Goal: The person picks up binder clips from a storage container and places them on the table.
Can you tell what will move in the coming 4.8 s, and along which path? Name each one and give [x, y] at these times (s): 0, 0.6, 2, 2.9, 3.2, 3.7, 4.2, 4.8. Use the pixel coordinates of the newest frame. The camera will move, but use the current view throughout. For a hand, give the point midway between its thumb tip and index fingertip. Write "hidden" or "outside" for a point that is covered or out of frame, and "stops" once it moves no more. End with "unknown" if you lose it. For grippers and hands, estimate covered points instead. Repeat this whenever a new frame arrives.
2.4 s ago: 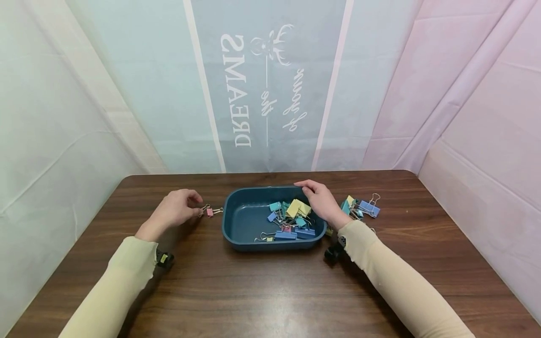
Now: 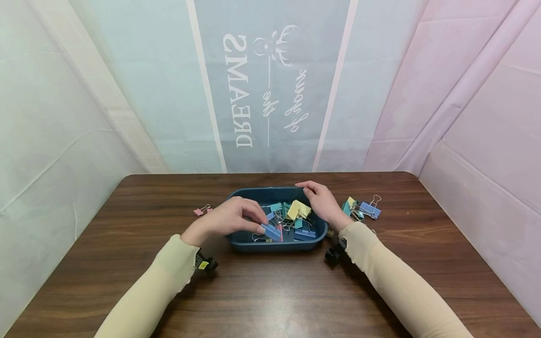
large blue binder clip: [272, 232] [222, 218] [192, 223] stops
large pink binder clip: [279, 230] [279, 230] [279, 230] [279, 230] [279, 230] [278, 235] [277, 230] [261, 209]
left hand: [268, 231] [216, 218] [188, 218] [272, 227] [282, 234] [285, 238] [283, 234] [265, 214]

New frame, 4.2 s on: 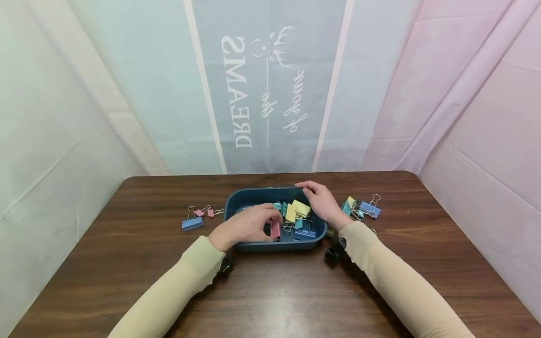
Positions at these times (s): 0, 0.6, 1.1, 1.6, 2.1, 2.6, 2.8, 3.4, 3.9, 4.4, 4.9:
large pink binder clip: [275, 229] [259, 209] [215, 197] [183, 205] stops
small blue binder clip: [268, 216] [268, 216] [268, 216] [268, 216] [268, 216] [268, 216] [268, 216] [268, 216] [261, 222] [261, 215] [203, 196]
left hand: [283, 234] [264, 214] [218, 200] [187, 207] [184, 208] [209, 198] [229, 200] [269, 219] [267, 224] [267, 221] [205, 200]

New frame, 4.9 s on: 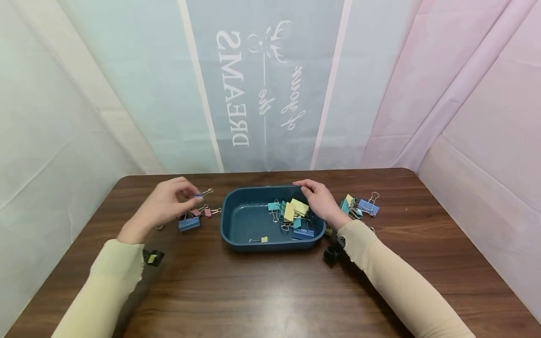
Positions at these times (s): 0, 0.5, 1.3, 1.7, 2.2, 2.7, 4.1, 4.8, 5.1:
small blue binder clip: [199, 196] [160, 210] [160, 216] stops
small yellow binder clip: [264, 239] [264, 239] [264, 239] [264, 239] [264, 239] [264, 239] [261, 230] [253, 217] [230, 211]
left hand: [201, 200] [161, 211] [166, 212] [203, 211] [256, 233] [274, 239] [268, 232] [258, 220] [233, 214]

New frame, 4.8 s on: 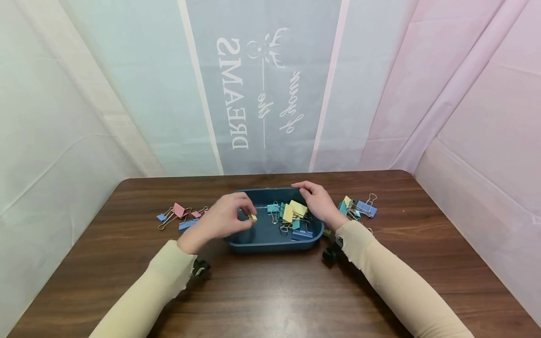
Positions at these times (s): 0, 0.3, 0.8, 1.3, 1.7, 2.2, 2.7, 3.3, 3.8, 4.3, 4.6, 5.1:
small yellow binder clip: [253, 218] [230, 211] [207, 218] [211, 225] stops
medium teal binder clip: [272, 208] [272, 208] [272, 208] [272, 208] [272, 208] [272, 208] [272, 208] [268, 221] [266, 225] [262, 229] [261, 228] [242, 217]
left hand: [257, 221] [233, 215] [208, 221] [214, 226] [218, 212] [264, 216] [279, 211] [274, 222] [270, 228] [268, 234] [268, 234] [248, 222]

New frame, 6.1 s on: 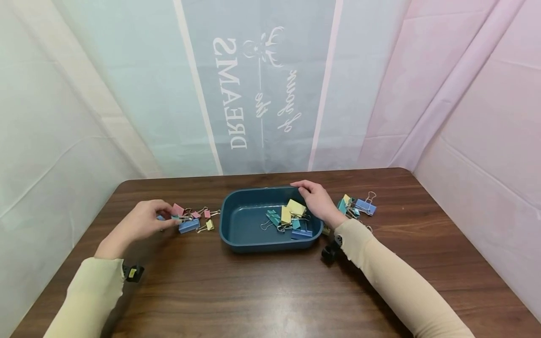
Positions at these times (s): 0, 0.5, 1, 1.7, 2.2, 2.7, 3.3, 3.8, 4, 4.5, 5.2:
large teal binder clip: [273, 218] [273, 218] [273, 218] [273, 218] [269, 219] [265, 216] [238, 197] [201, 201] [192, 210] stops
left hand: [177, 221] [177, 218] [218, 210] [281, 217] [281, 225] [272, 222] [242, 202] [204, 205] [197, 213] [195, 214] [239, 214]

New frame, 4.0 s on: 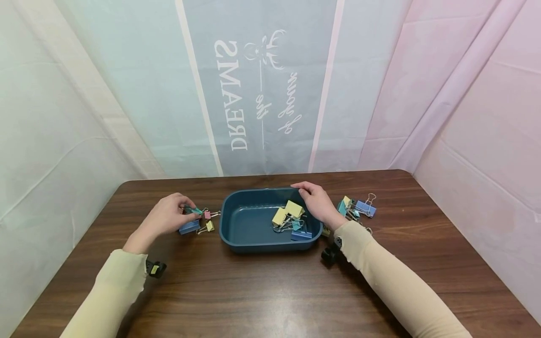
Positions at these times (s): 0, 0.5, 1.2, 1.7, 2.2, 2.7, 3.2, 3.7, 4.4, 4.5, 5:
large yellow binder clip: [279, 217] [279, 217] [279, 217] [279, 217] [278, 221] [276, 226] [273, 219] [234, 204] [171, 226] [167, 226] [165, 235]
left hand: [197, 214] [195, 215] [239, 215] [279, 221] [282, 229] [282, 231] [277, 224] [236, 211] [170, 231] [167, 232] [164, 241]

